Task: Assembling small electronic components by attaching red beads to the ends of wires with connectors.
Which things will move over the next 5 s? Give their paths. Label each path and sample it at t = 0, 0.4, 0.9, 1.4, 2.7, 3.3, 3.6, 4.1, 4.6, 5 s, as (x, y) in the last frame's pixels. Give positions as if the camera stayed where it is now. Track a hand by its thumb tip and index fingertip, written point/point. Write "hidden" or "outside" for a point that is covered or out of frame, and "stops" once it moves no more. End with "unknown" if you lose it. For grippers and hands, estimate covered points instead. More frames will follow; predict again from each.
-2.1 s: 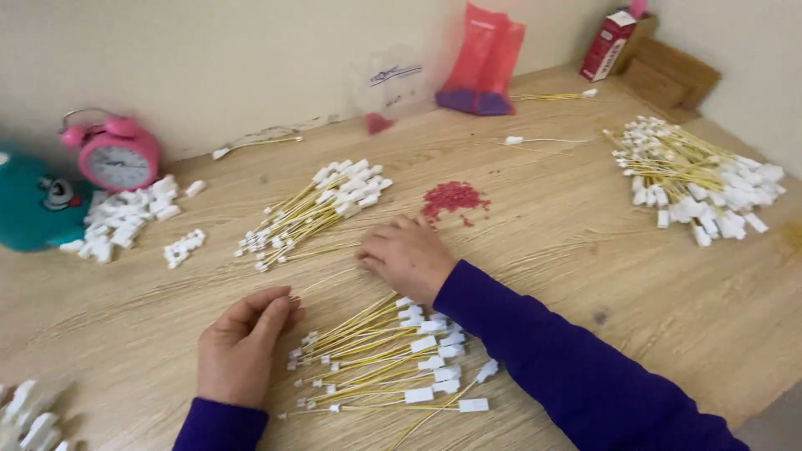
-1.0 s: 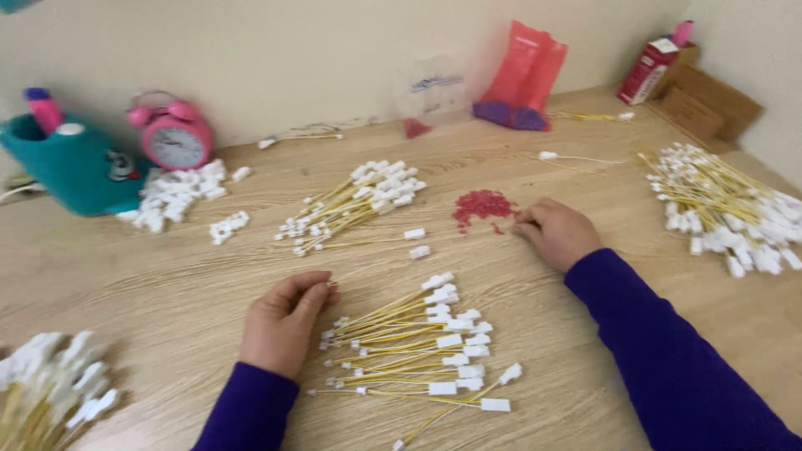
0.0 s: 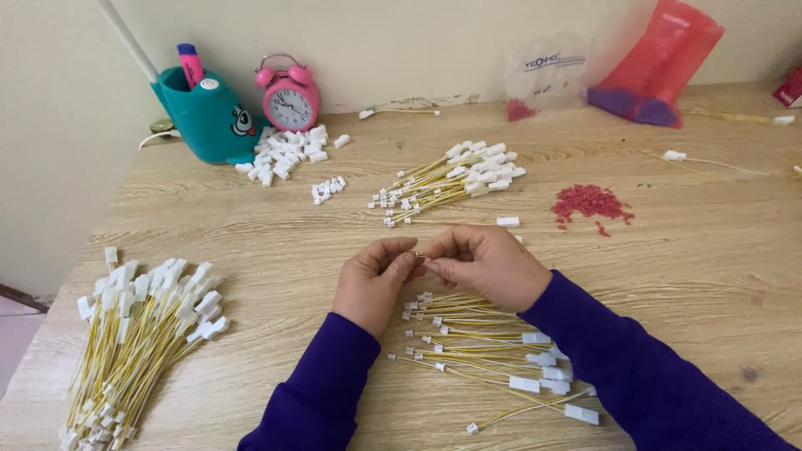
yellow wire with white connectors: (435, 254) (435, 255) (436, 258) (449, 255) (452, 261) (454, 265) (458, 264) (469, 288) stops
yellow wire with white connectors: (454, 223) (454, 223) (454, 223) (454, 223) (454, 223) (454, 223) (454, 223) (454, 223) (453, 229) (463, 249)
left hand: (416, 257)/(418, 244) (414, 257)/(419, 249) (409, 256)/(407, 240) (414, 256)/(409, 240) (414, 261)/(409, 241) (418, 266)/(412, 241) (420, 266)/(414, 240) (421, 277)/(422, 253) (393, 256)/(389, 228) (410, 257)/(410, 239)
right hand: (430, 270)/(426, 259) (430, 260)/(429, 255) (428, 267)/(425, 256) (433, 258)/(427, 252) (428, 262)/(427, 257) (425, 267)/(424, 265) (436, 267)/(428, 260) (480, 221)/(471, 210) (493, 231)/(495, 231) (498, 247)/(500, 248)

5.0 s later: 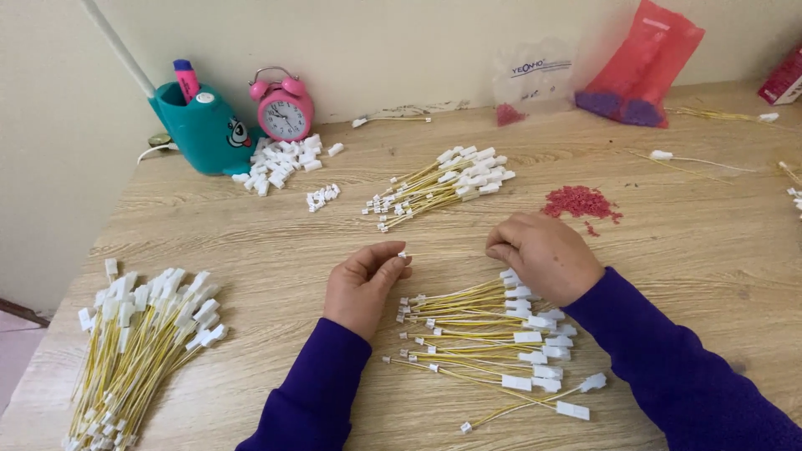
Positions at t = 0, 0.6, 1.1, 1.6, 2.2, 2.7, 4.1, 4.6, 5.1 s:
yellow wire with white connectors: (456, 252) (454, 250) (456, 249) (456, 250) (445, 262) (421, 257) (439, 261) (441, 267) (445, 267)
tiny red bead: hidden hidden hidden (590, 234) (455, 260) (424, 256) hidden hidden hidden
right hand: (490, 248)/(492, 250) (561, 232)/(552, 224) (614, 240)/(607, 239) (597, 242)/(602, 247) (464, 262)/(456, 260) (426, 258)/(424, 253) (415, 261)/(413, 259) (414, 264)/(413, 265) (422, 269)/(413, 265)

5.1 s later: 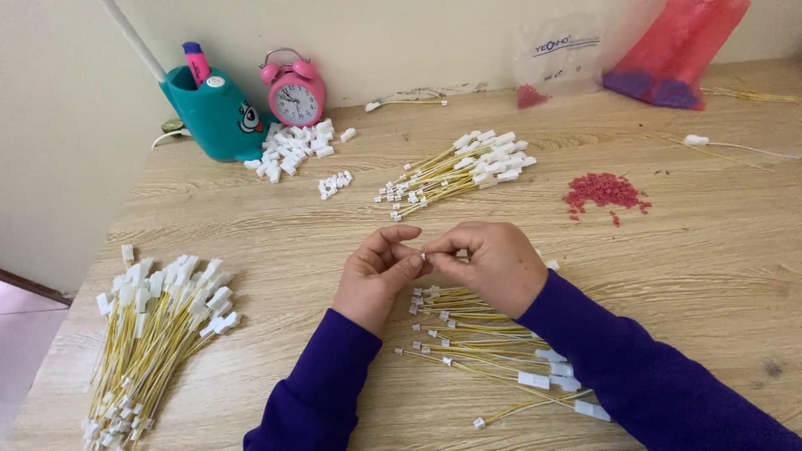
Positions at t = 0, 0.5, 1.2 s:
yellow wire with white connectors: (459, 256) (461, 279) (479, 306)
left hand: (422, 258)/(416, 234) (421, 267)/(422, 246) (420, 261)/(423, 251)
right hand: (434, 258)/(426, 254) (460, 253)/(454, 254) (460, 176)/(464, 169)

